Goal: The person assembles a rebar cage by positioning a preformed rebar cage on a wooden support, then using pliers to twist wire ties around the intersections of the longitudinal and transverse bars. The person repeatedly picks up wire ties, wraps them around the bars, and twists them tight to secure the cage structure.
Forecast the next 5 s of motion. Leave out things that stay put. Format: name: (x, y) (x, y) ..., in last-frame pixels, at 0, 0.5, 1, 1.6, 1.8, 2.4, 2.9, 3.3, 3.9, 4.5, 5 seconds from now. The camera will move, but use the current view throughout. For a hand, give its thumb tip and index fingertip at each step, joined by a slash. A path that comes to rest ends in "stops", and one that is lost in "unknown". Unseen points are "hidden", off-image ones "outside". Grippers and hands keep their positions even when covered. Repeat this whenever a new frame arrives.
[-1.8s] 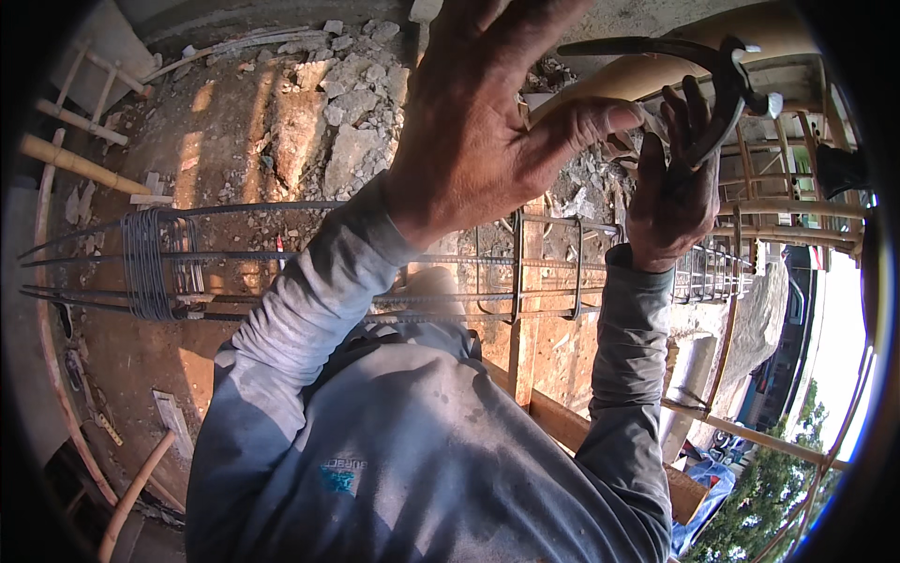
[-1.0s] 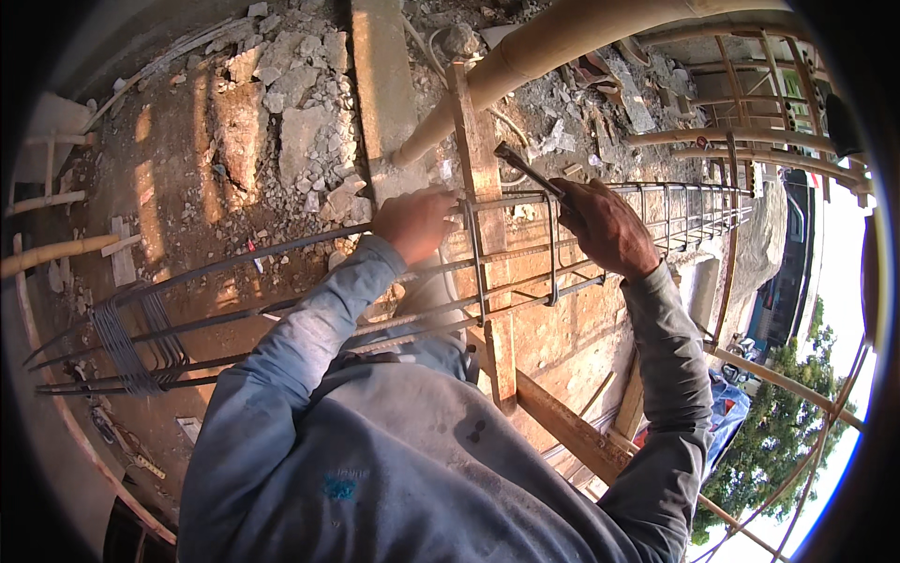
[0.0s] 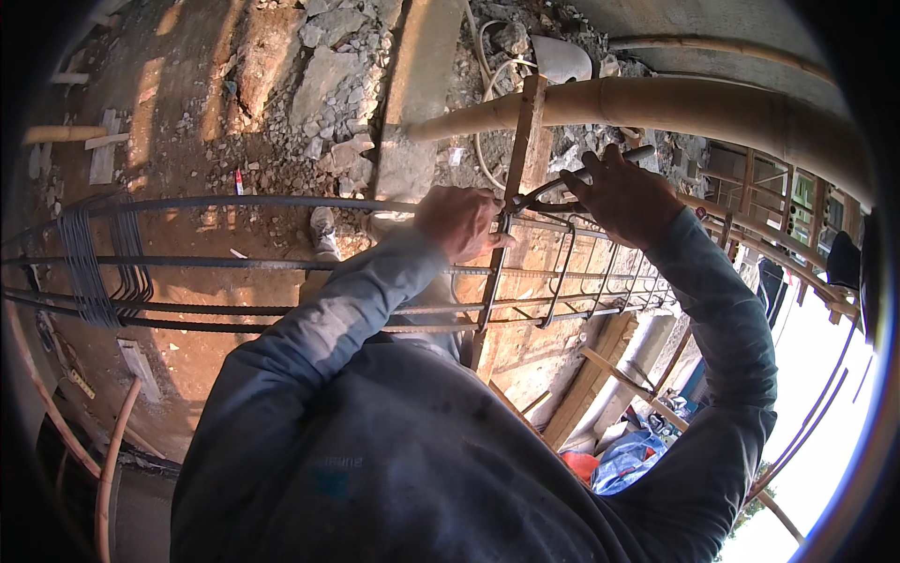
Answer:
black steel pincer pliers: (565, 191) (553, 202) (562, 245) (568, 206) (570, 218) (568, 252) (570, 217) (571, 223) (574, 217) (567, 207) (569, 204)
left hand: (507, 244)/(484, 213) (512, 249)/(492, 214) (510, 253)/(492, 220) (514, 258)/(489, 231) (515, 252)/(490, 226) (512, 253)/(489, 229) (516, 250)/(491, 225) (518, 248)/(492, 225) (518, 246)/(491, 222) stops
right hand: (590, 196)/(578, 172) (582, 194)/(587, 187) (574, 286)/(589, 271) (612, 209)/(611, 179) (608, 228)/(625, 217) (592, 303)/(604, 286) (618, 222)/(625, 210) (613, 258)/(604, 218) (613, 215)/(624, 221) (621, 206)/(607, 179) (611, 207)/(606, 175)

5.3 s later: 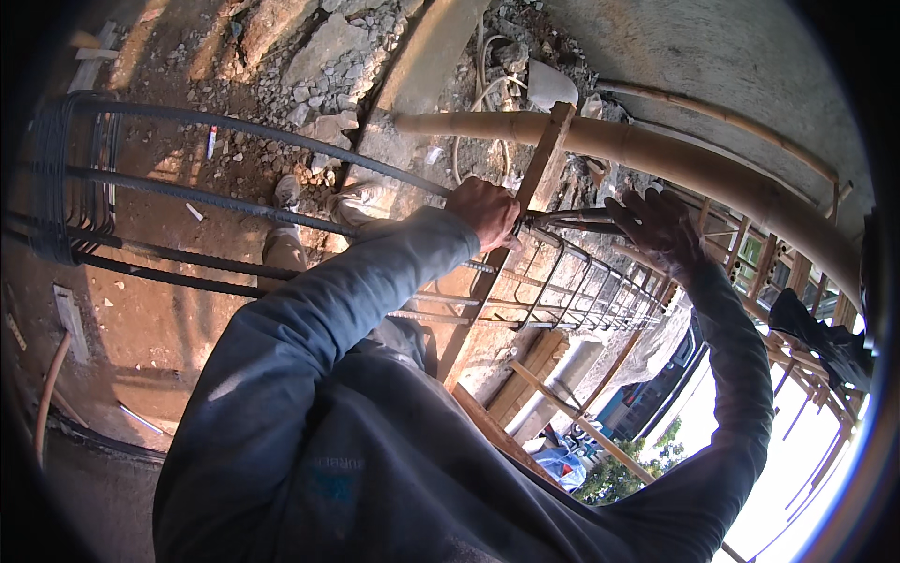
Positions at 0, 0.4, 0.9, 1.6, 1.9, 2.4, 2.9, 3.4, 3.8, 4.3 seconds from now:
black steel pincer pliers: (579, 221) (579, 229) (577, 237) (571, 244) (546, 277) (528, 299) (516, 299) (524, 284) (526, 279) (523, 274)
left hand: (517, 252)/(492, 219) (518, 251)/(493, 217) (516, 249)/(494, 220) (514, 249)/(491, 214) (505, 249)/(493, 204) (524, 234)/(513, 204) (498, 188)/(501, 183) (495, 168)/(493, 163) (506, 174)/(492, 171) (503, 167)/(492, 161)
right hand: (617, 233)/(615, 193) (616, 251)/(621, 228) (608, 240)/(611, 263) (620, 247)/(611, 272) (581, 300)/(559, 311) (507, 332)/(506, 315) (488, 320)/(496, 314) (483, 306)/(507, 298) (486, 300)/(508, 298) (485, 292)/(507, 284)

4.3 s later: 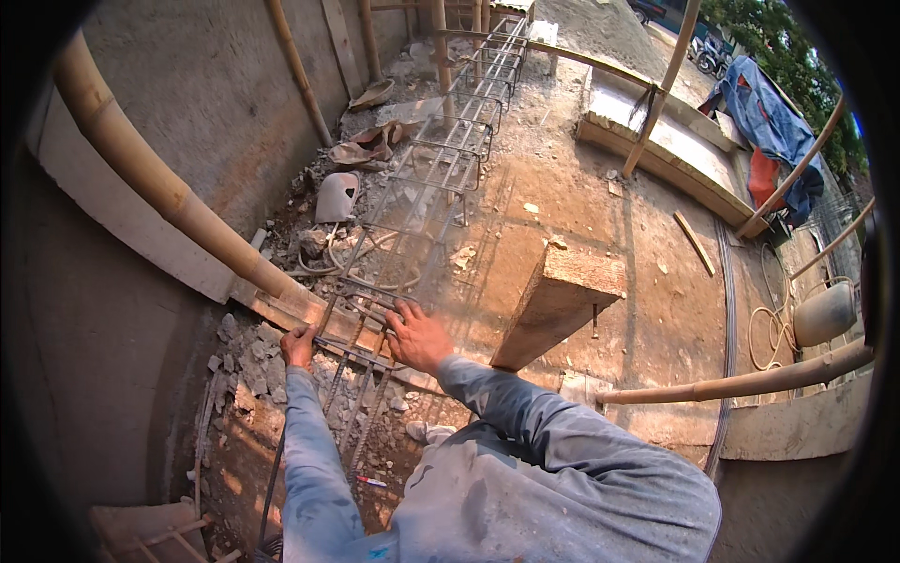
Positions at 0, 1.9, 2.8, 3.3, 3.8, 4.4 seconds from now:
left hand: (311, 326)/(312, 332) (329, 319)/(324, 317) outside outside outside unknown
right hand: (391, 336)/(391, 310) (397, 306)/(400, 274) (389, 514)/(388, 507) outside/(386, 561) outside outside

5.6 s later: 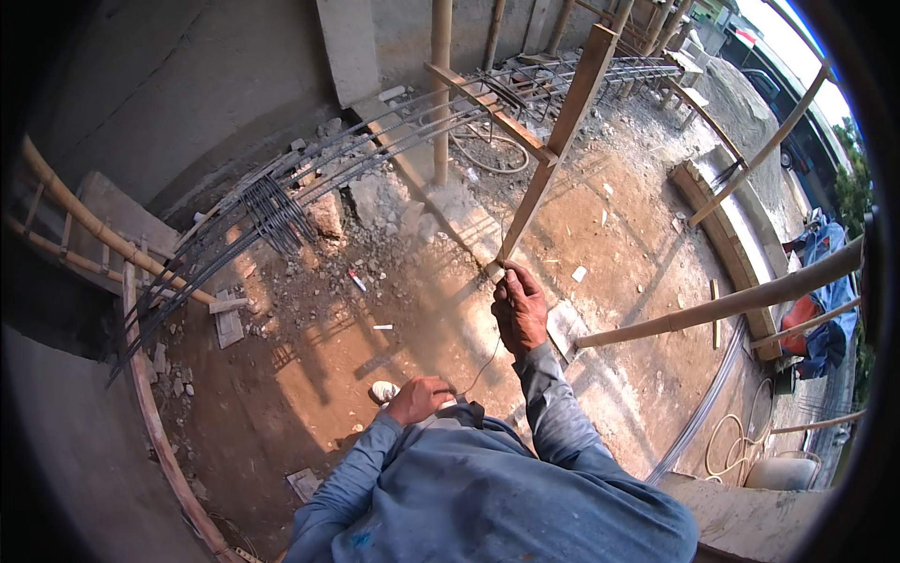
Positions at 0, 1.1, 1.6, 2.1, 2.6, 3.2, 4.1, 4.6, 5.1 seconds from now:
thin tie wire: (488, 360) hidden (494, 155) (493, 132) (487, 135) (481, 139) (485, 135) stops
left hand: (450, 395)/(448, 389) (445, 269)/(451, 266) (477, 162)/(476, 162) (483, 143)/(481, 151) (478, 149)/(480, 155) (477, 147)/(479, 147) (479, 152)/(476, 147) (488, 144)/(483, 137) (486, 138)/(486, 136)
right hand: (512, 271)/(502, 261) (640, 331)/(641, 328) (527, 145)/(524, 141) (507, 123)/(503, 122) (502, 119)/(496, 122) (490, 131)/(490, 134) (494, 120)/(494, 124) (490, 124)/(488, 123) (494, 128)/(490, 126)

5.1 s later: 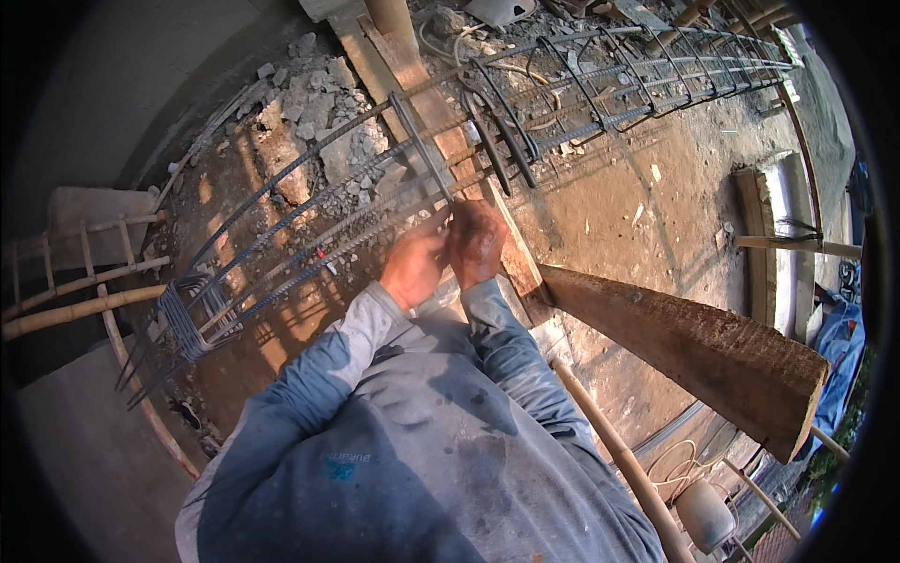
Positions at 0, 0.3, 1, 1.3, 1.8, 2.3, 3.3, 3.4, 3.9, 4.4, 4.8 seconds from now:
left hand: (443, 233)/(452, 208) (441, 222)/(454, 208) (453, 212)/(457, 200) (456, 212)/(459, 200) (449, 215)/(451, 199) (449, 205)/(435, 191) (442, 207)/(435, 199) (437, 206)/(433, 199) (443, 204)/(437, 189) (454, 212)/(441, 182) (448, 211)/(439, 184)
right hand: (462, 210)/(457, 201) (452, 229)/(453, 206) (460, 210)/(460, 203) (460, 207)/(461, 204) (465, 196)/(466, 197) (466, 210)/(452, 205) (462, 212)/(442, 204) (463, 211)/(441, 202) (455, 211)/(449, 195) (455, 208)/(450, 194) (458, 216)/(453, 199)

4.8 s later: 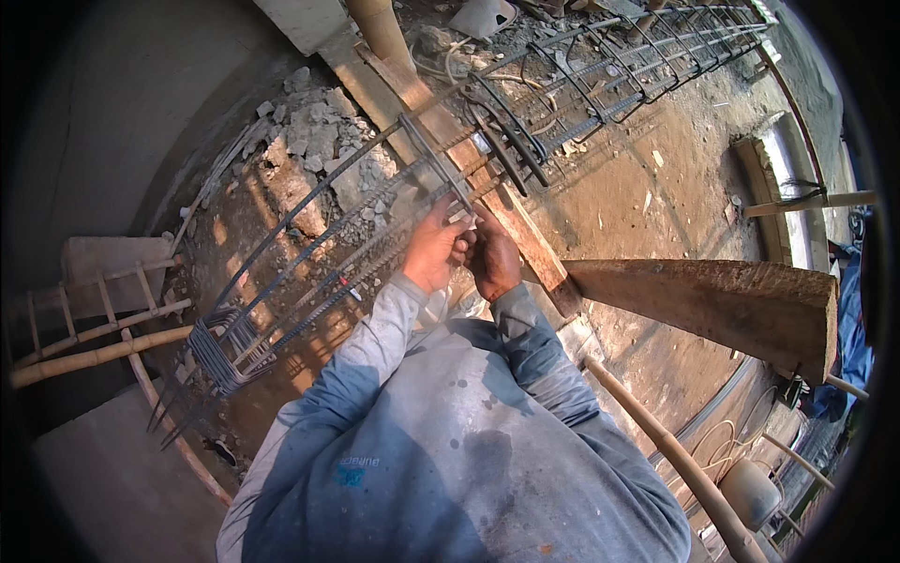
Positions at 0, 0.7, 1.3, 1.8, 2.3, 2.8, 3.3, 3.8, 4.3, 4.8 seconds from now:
thin tie wire: (470, 215) (455, 211) (465, 212) (466, 206) (470, 198) (466, 201) (468, 200) (470, 202) (468, 220) (488, 206)
left hand: (468, 219)/(456, 196) (471, 236)/(469, 197) (482, 222)/(484, 209) (488, 223)/(481, 205) (483, 224)/(476, 198) (478, 221)/(476, 201) (473, 221)/(470, 202) (469, 228)/(464, 203) (453, 230)/(445, 226) (484, 198)/(492, 205)
right hand: (479, 223)/(471, 208) (453, 191)/(432, 166) (442, 195)/(392, 186) (434, 187)/(402, 178) (429, 162)/(410, 152) (467, 201)/(457, 185) (464, 203)/(467, 193) (472, 204)/(474, 199) (478, 213)/(479, 207) (477, 221)/(476, 215)

